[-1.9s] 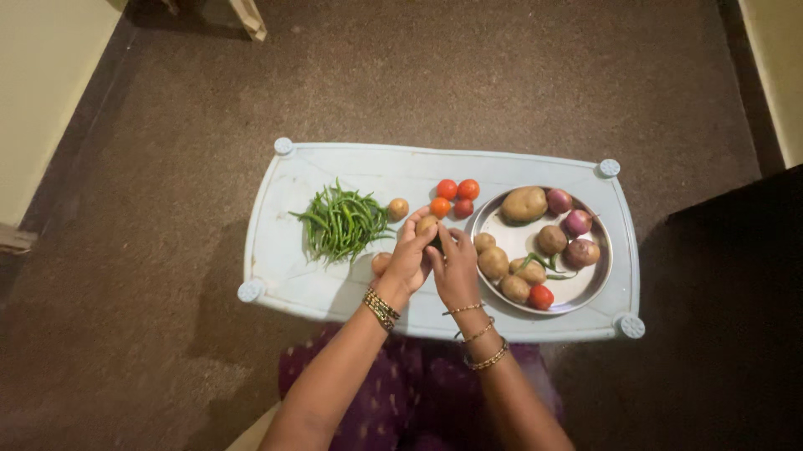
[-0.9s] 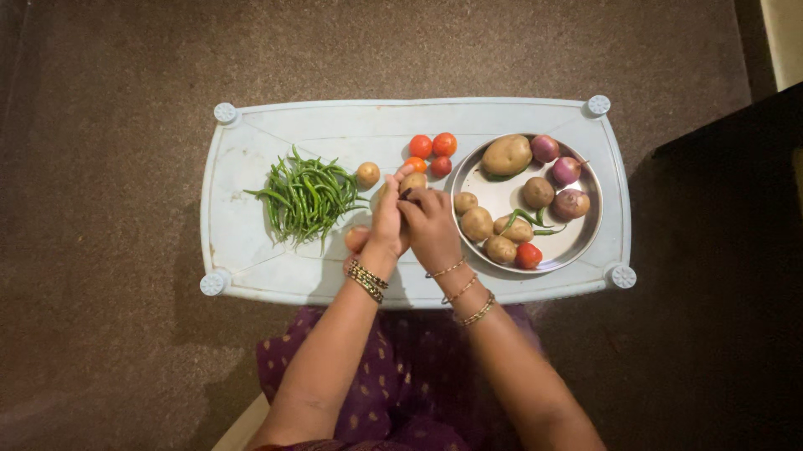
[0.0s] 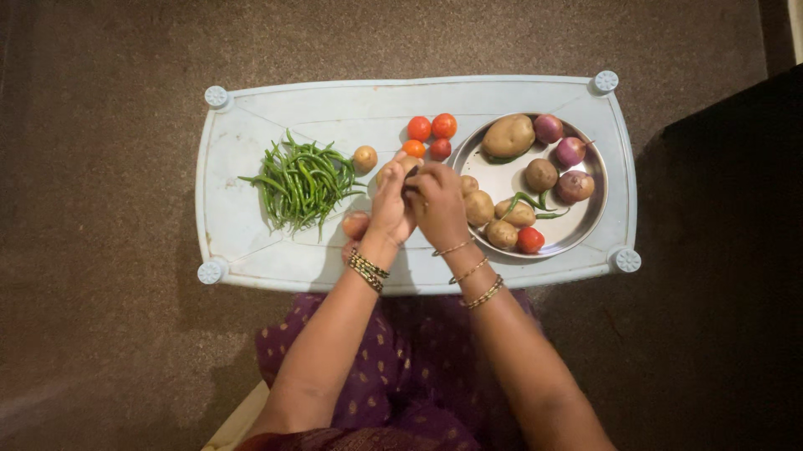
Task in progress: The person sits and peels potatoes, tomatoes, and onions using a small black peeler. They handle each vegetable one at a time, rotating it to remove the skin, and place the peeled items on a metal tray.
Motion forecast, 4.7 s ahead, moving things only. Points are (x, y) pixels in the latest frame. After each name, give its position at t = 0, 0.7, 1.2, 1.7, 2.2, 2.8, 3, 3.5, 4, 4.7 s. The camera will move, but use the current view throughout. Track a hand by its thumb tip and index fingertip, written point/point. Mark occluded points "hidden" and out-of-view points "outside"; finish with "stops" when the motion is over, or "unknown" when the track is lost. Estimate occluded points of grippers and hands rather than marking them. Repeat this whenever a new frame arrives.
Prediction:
small brown potato: (410, 169) (435, 184) (403, 168) (429, 186) (414, 178) (420, 188) (403, 170) (431, 186) (408, 169) (421, 182)
small black cloth: (412, 179) (450, 169) (414, 180) (453, 175) (413, 191) (428, 176) (402, 186) (447, 173) (407, 184) (438, 182)
left hand: (394, 164)/(406, 151) (428, 178)/(433, 163) (387, 161)/(403, 148) (423, 176)/(431, 165) (392, 165)/(422, 164) (406, 170)/(413, 167) (390, 163)/(401, 160) (425, 178)/(429, 169) (390, 162)/(405, 152) (418, 176)/(418, 160)
right hand: (411, 193)/(412, 183) (450, 169)/(448, 159) (413, 191)/(415, 186) (443, 175)/(444, 164) (416, 189)/(414, 179) (427, 182)/(427, 171) (405, 203)/(401, 191) (446, 168)/(443, 160) (408, 202)/(403, 193) (437, 176)/(436, 168)

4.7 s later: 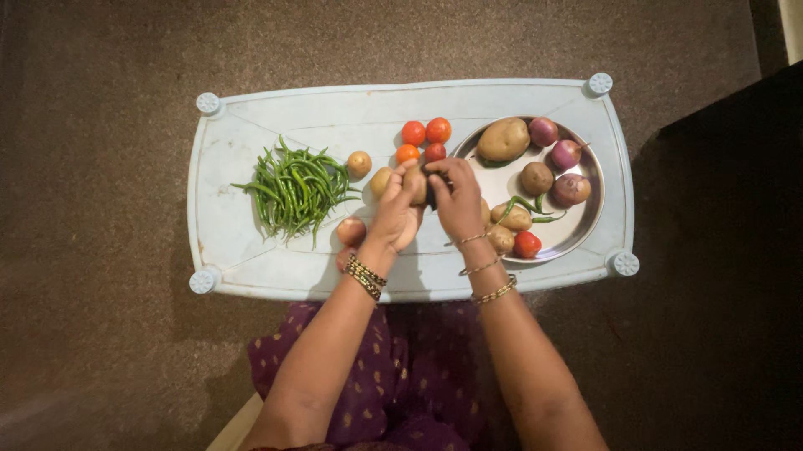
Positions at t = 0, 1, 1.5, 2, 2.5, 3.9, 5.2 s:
small brown potato: (415, 184) (411, 176) (411, 188) (408, 180) (406, 172) (399, 172) (420, 189)
small black cloth: (433, 184) (433, 181) (421, 179) (422, 192) (406, 184) (403, 182) (438, 176)
left hand: (413, 179)/(412, 162) (403, 173)/(409, 153) (393, 170)/(419, 166) (402, 172)/(404, 163) (391, 168)/(403, 155) (384, 168)/(396, 156) (405, 179)/(417, 165)
right hand: (431, 178)/(430, 170) (426, 184)/(428, 171) (417, 182)/(417, 171) (419, 183)/(422, 175) (406, 198)/(406, 189) (404, 201)/(400, 190) (433, 179)/(433, 166)

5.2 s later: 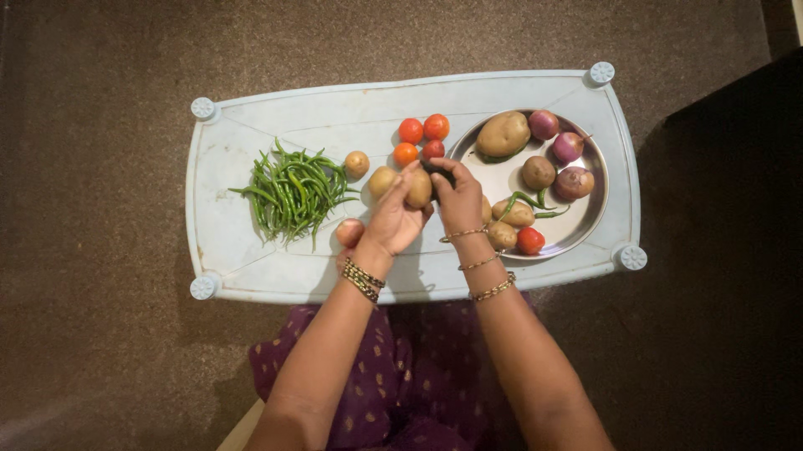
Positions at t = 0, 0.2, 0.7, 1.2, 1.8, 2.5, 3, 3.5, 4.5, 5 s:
small brown potato: (418, 187) (412, 188) hidden hidden (438, 219) hidden hidden (360, 200) stops
small black cloth: (437, 173) (426, 181) (414, 171) (421, 184) (459, 180) (594, 160) (659, 168) (673, 174) (645, 164) (443, 170)
red tomato: (531, 241) (531, 241) (531, 241) (531, 241) (531, 241) (531, 241) (531, 241) (531, 241) (522, 224) (398, 180)
curved green chili: (518, 195) (518, 195) (518, 195) (518, 195) (518, 195) (518, 195) (518, 195) (524, 186) (500, 177) (500, 177)
left hand: (403, 177)/(415, 162) (398, 175)/(409, 159) (401, 173)/(413, 162) (397, 173)/(407, 159) (432, 209)/(438, 189) (373, 190)/(355, 172) (385, 186)/(376, 161) (517, 245)/(524, 222) (526, 230)/(518, 209) (391, 180)/(390, 164)
right hand: (431, 177)/(431, 163) (421, 185)/(420, 173) (410, 187)/(408, 176) (415, 182)/(417, 173) (458, 175)/(460, 166) (609, 152)/(618, 142) (679, 163)/(694, 154) (694, 170)/(709, 161) (660, 160)/(674, 149) (439, 175)/(445, 158)

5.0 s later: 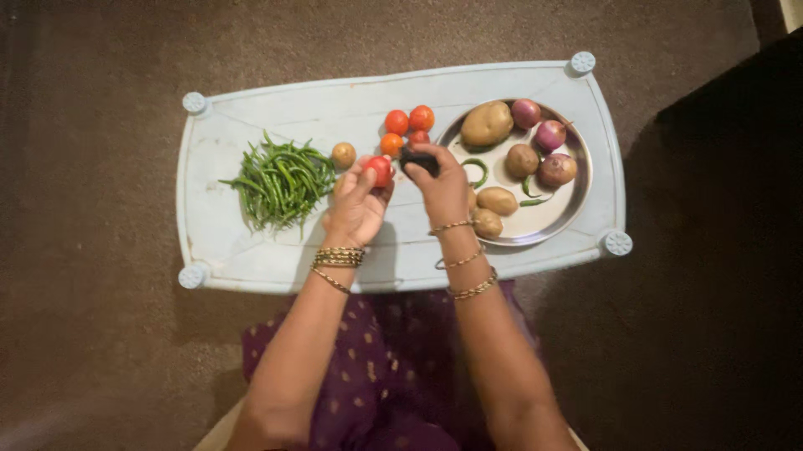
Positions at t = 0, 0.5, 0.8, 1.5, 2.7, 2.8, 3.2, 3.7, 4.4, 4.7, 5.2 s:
small black cloth: (419, 160) (405, 176) (384, 171) (392, 186) (414, 164) (417, 168) (382, 174) (398, 164) (396, 172) (382, 182) (412, 173)
red tomato: (378, 172) (388, 180) (388, 175) (387, 165) (399, 175) (404, 179) (382, 165) (394, 180) (383, 170) (380, 166) (396, 175)
left hand: (371, 172)/(372, 157) (380, 164)/(390, 150) (363, 159)/(398, 158) (374, 160)/(383, 152) (384, 164)/(398, 155) (393, 168)/(404, 156) (362, 159)/(388, 155) (371, 161)/(400, 159) (369, 160)/(383, 157) (362, 159)/(379, 150) (379, 163)/(394, 156)
right hand: (415, 165)/(421, 149) (397, 177)/(399, 166) (390, 180)/(389, 167) (394, 190)/(396, 179) (415, 169)/(411, 160) (420, 167)/(415, 159) (389, 186)/(382, 173) (404, 168)/(400, 161) (390, 178)/(393, 167) (382, 189)/(382, 179) (414, 169)/(410, 161)

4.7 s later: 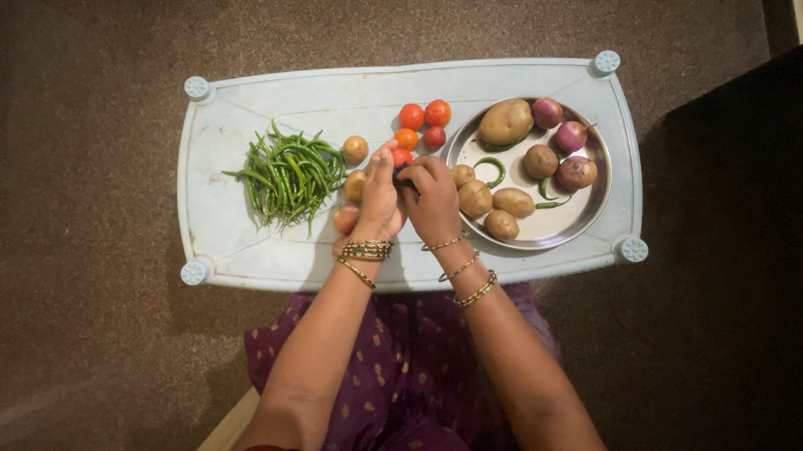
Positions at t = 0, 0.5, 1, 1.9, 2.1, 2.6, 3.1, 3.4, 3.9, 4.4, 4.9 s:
small black cloth: (404, 177) (431, 168) (402, 177) (432, 168) (407, 178) (438, 172) (413, 174) (415, 170) (427, 170) (421, 168) (423, 161)
red tomato: (400, 159) (417, 170) (398, 157) (413, 170) (403, 159) (420, 173) (405, 159) (408, 163) (414, 170) (403, 169) (410, 171)
left hand: (381, 151)/(397, 142) (399, 156)/(413, 149) (381, 150)/(395, 141) (397, 157)/(402, 157) (387, 155)/(395, 150) (409, 165)/(416, 157) (390, 153)/(403, 144) (394, 156)/(416, 151) (396, 158)/(405, 155) (386, 157)/(399, 153) (396, 156)/(405, 157)
right hand: (403, 184)/(404, 174) (433, 163)/(430, 154) (407, 183)/(406, 174) (426, 166)/(429, 160) (404, 182)/(408, 174) (435, 168)/(435, 160) (413, 180)/(415, 169) (412, 176)/(410, 164) (428, 163)/(424, 157) (418, 177)/(419, 161) (422, 170)/(420, 155)

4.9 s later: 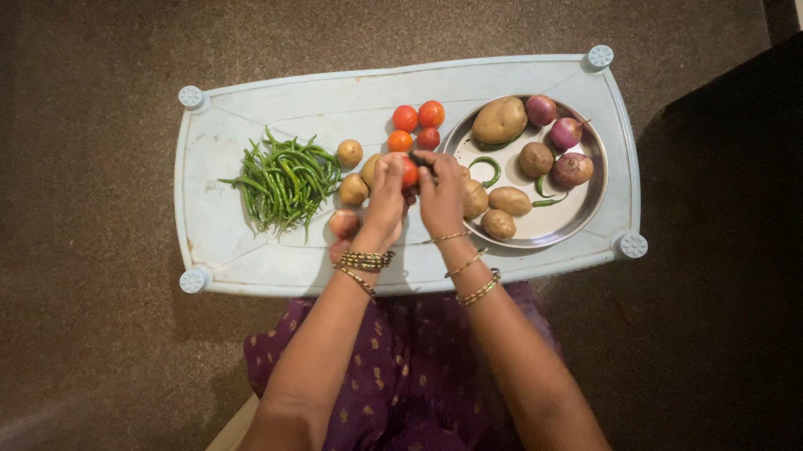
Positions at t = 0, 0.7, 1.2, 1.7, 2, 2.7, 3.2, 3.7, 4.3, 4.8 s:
small black cloth: (420, 163) (413, 164) (421, 166) (398, 176) (404, 173) (401, 189) (399, 193) (381, 168) (407, 177) (404, 192)
red tomato: (408, 173) (412, 179) (404, 170) (394, 159) (388, 158) (384, 164) (380, 167) (355, 146) (398, 146) (388, 175)
left hand: (393, 159)/(403, 159) (404, 164)/(412, 161) (385, 159)/(404, 152) (377, 154)/(394, 153) (381, 153)/(389, 149) (400, 165)/(379, 154) (398, 168)/(375, 158) (375, 143)/(347, 137) (409, 147)/(397, 136) (386, 173)/(387, 167)
right hand: (420, 172)/(417, 157) (415, 166)/(410, 155) (426, 165)/(424, 158) (400, 187)/(403, 178) (402, 181)/(406, 174) outside outside (410, 280)/(422, 259) (393, 368)/(396, 359) (399, 210)/(407, 181)

